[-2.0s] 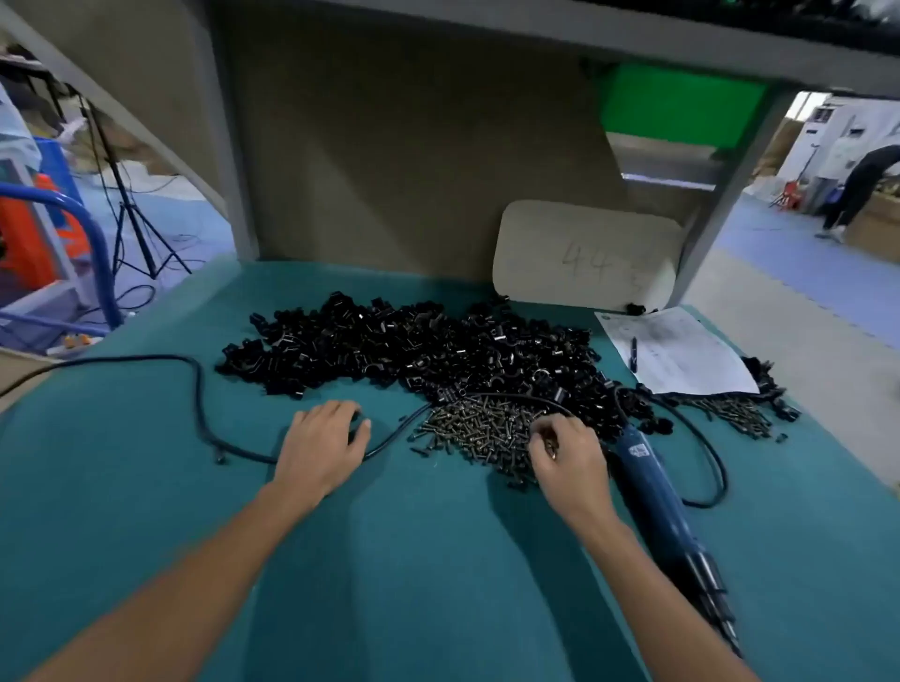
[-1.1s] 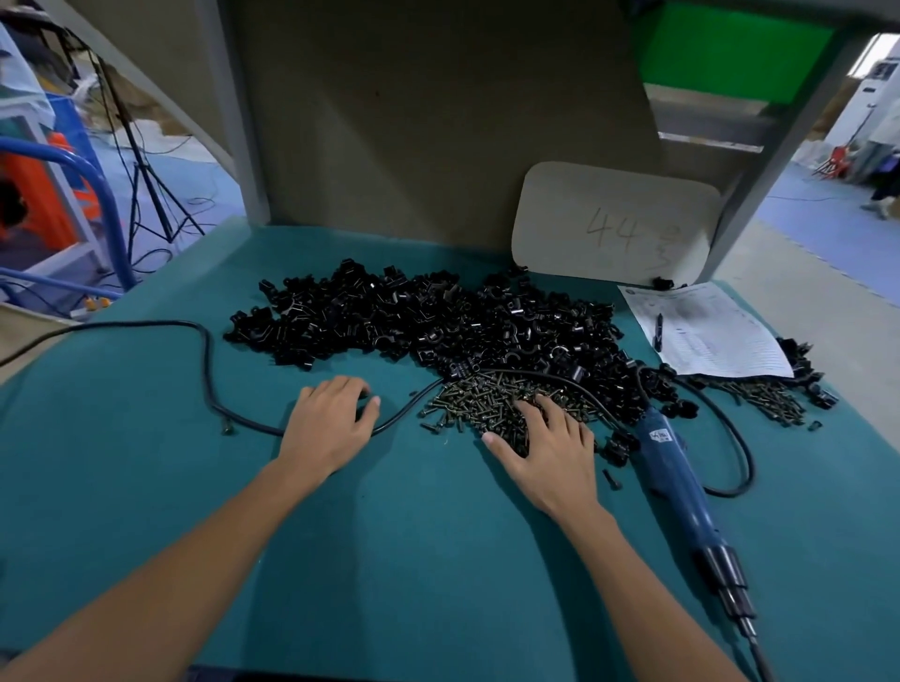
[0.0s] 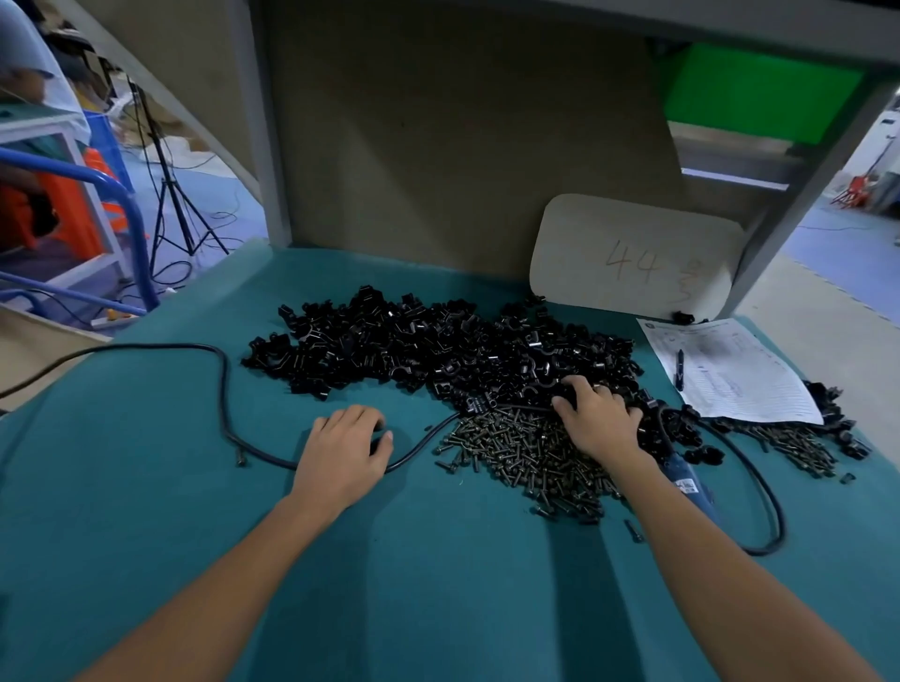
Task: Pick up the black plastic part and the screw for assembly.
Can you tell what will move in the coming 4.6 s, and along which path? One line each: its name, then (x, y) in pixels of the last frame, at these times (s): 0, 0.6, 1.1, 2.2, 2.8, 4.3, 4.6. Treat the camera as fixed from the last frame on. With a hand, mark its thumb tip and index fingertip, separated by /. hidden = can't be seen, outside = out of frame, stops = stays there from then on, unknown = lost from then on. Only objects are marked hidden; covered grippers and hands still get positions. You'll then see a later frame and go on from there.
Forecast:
black plastic clamp half: hidden hidden (401, 367) (442, 487) (471, 491) stops
black plastic clamp half: hidden (578, 393) (571, 396) (518, 495) (517, 499) (488, 487) (487, 486)
left hand: (387, 430)/(381, 428) (386, 376)/(386, 338) (401, 370)/(411, 353) (460, 498)/(457, 452) (490, 501)/(471, 467) (497, 499)/(493, 458) (496, 498)/(494, 465)
right hand: (558, 397)/(568, 383) (575, 392)/(570, 388) (579, 390)/(566, 374) (514, 506)/(508, 498) (527, 491)/(526, 461) (501, 499)/(497, 488) (501, 499)/(498, 490)

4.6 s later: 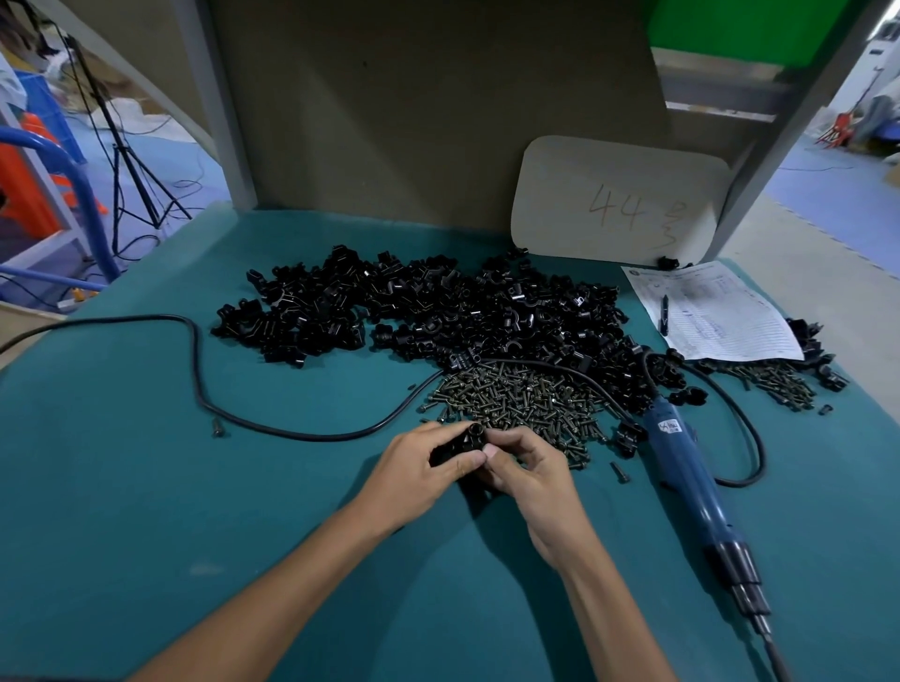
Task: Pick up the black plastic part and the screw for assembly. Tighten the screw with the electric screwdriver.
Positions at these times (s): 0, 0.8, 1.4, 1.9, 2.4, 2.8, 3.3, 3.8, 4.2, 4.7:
blue electric screwdriver: (707, 509) (707, 509) (707, 509) (707, 509) (707, 509) (701, 503) (672, 432) (637, 419) (623, 416) (624, 423)
small metal screw: hidden (544, 452) (490, 444) (486, 445) (487, 443) (488, 445) (488, 449) (490, 448) (486, 452) (484, 455)
right hand: (487, 451)/(484, 442) (551, 456)/(544, 455) (490, 450)/(492, 441) (489, 447)/(489, 451) (486, 437)/(499, 476) (667, 504)/(708, 480) (696, 375)/(678, 401) (654, 370)/(644, 394) (651, 372)/(633, 390) (637, 379)/(631, 398)

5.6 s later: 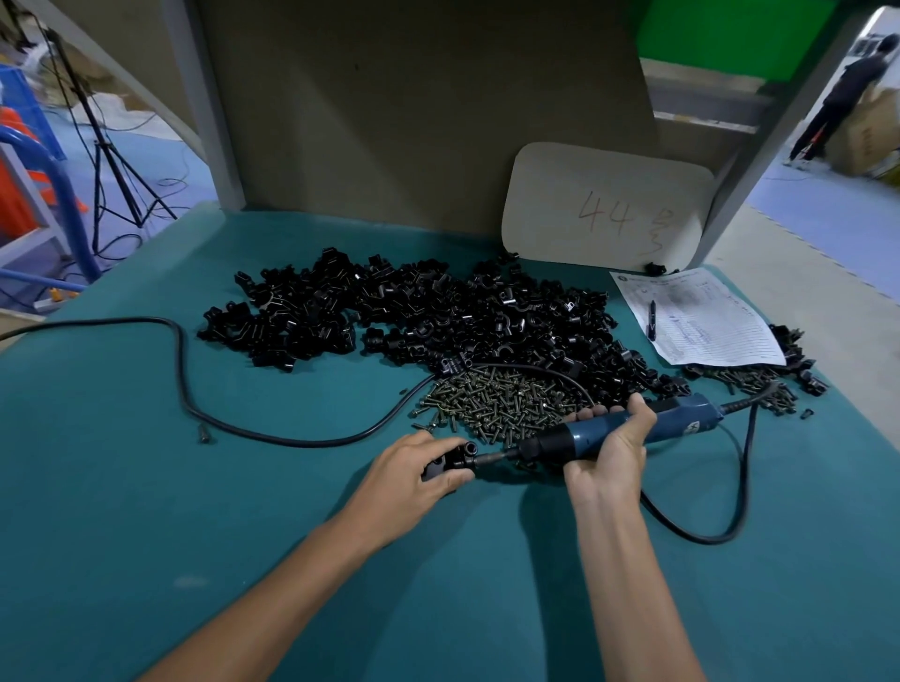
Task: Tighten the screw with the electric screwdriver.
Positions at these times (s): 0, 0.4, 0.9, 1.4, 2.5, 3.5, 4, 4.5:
blue electric screwdriver: (607, 432) (600, 438) (603, 429) (680, 485) (652, 491) stops
black plastic clamp half: (443, 463) (442, 462) (438, 457) (417, 430) (440, 446) (446, 462) (451, 468) (453, 473)
black plastic clamp half: (463, 456) (460, 455) (456, 450) (431, 428) (455, 439) (460, 451) (463, 460) (465, 467)
small metal screw: hidden hidden hidden hidden (486, 429) (470, 439) (474, 454) (476, 466)
left hand: (469, 469)/(470, 436) (470, 469)/(471, 432) (468, 460)/(468, 445) (463, 444)/(435, 410) (464, 447)/(461, 426) (469, 460)/(469, 422) (476, 469)/(470, 431) (480, 473)/(473, 477)
right hand: (621, 389)/(612, 408) (618, 393)/(608, 411) (629, 382)/(608, 404) (643, 453)/(673, 464) (490, 423)/(486, 414) (470, 440)/(471, 450) (474, 450)/(483, 468) (480, 462)/(477, 464)

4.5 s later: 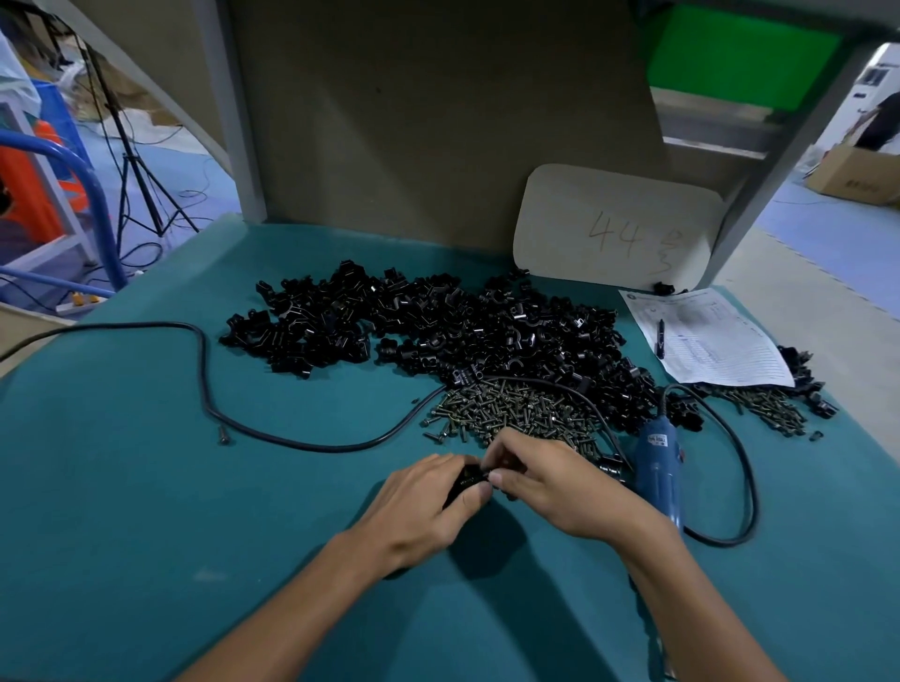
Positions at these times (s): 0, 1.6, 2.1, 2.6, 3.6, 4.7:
blue electric screwdriver: (661, 498) (663, 475) (650, 469) (638, 463) (650, 466) (640, 464)
black plastic clamp half: (464, 481) (473, 474) (474, 485) (481, 492) (486, 467) (484, 475)
black plastic clamp half: (475, 475) (485, 466) (485, 479) (491, 486) (495, 463) (492, 469)
small metal screw: (487, 474) (497, 465) (501, 477) (502, 488) (509, 465) (502, 468)
left hand: (490, 481)/(483, 485) (499, 473)/(479, 452) (499, 488)/(474, 481) (506, 497)/(474, 492) (509, 473)/(481, 467) (508, 473)/(474, 477)
right hand: (490, 471)/(488, 472) (656, 447)/(638, 446) unknown

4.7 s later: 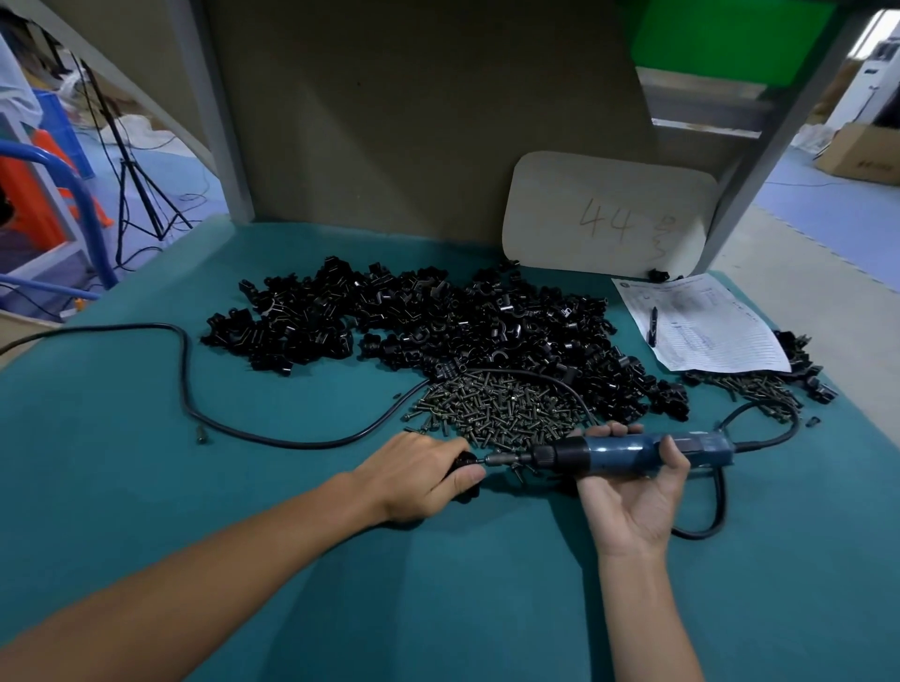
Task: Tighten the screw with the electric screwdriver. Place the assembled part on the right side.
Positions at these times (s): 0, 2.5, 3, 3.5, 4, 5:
blue electric screwdriver: (619, 454) hidden (611, 495) stops
black plastic clamp half: (461, 468) (454, 466) (459, 448) (682, 446) outside outside
black plastic clamp half: (470, 463) (465, 463) (472, 445) (705, 453) outside outside
left hand: (483, 466)/(453, 471) (486, 479)/(453, 465) (480, 457)/(463, 436) (546, 431)/(531, 377) (383, 361)/(378, 345) (373, 310)/(384, 312)

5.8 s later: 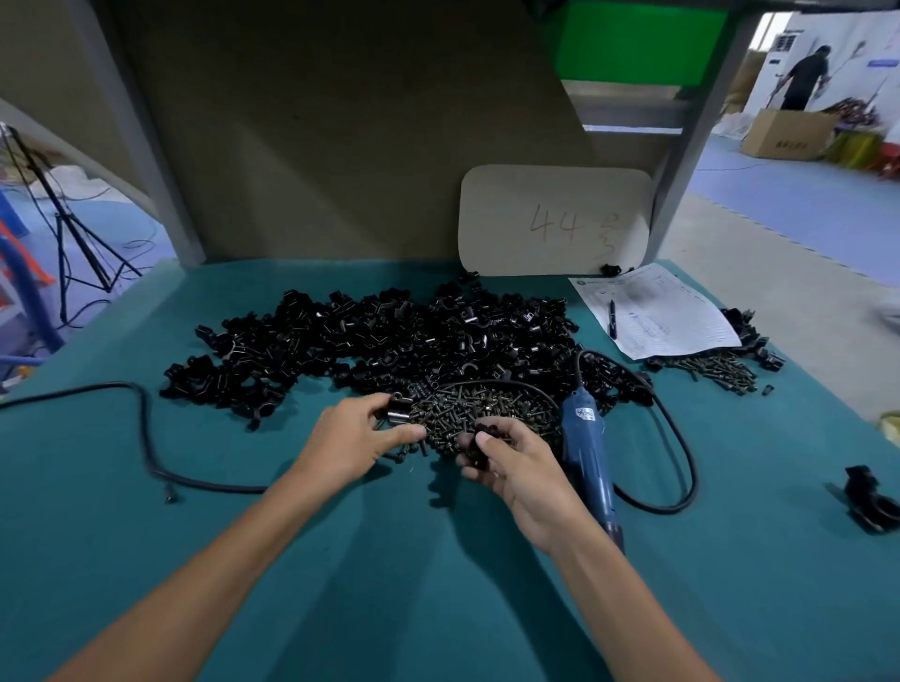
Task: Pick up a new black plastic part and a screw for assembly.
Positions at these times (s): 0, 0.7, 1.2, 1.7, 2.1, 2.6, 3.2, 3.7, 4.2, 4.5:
black plastic clamp half: (397, 411) (415, 427) (420, 450) (422, 447) (429, 446) (425, 443) (420, 444) (421, 447) (409, 457) (402, 465)
black plastic clamp half: (481, 444) (465, 448) (471, 466) (455, 446) (452, 445) (454, 440) (447, 440) (449, 441) (431, 450) (421, 453)
left hand: (425, 425)/(397, 399) (439, 434)/(434, 449) (437, 452)/(415, 404) (448, 450)/(455, 417) (457, 455)/(450, 407) (454, 451)/(447, 418) (456, 453)/(448, 418) (457, 457)/(450, 417) (444, 458)/(432, 425) (437, 460)/(424, 430)
right hand: (478, 435)/(473, 424) (477, 433)/(459, 419) (462, 444)/(457, 438) (469, 450)/(449, 433) (459, 442)/(446, 431) (463, 445)/(456, 431) (455, 442)/(448, 429) (453, 446)/(452, 435) (464, 446)/(464, 435) (472, 448)/(470, 431)

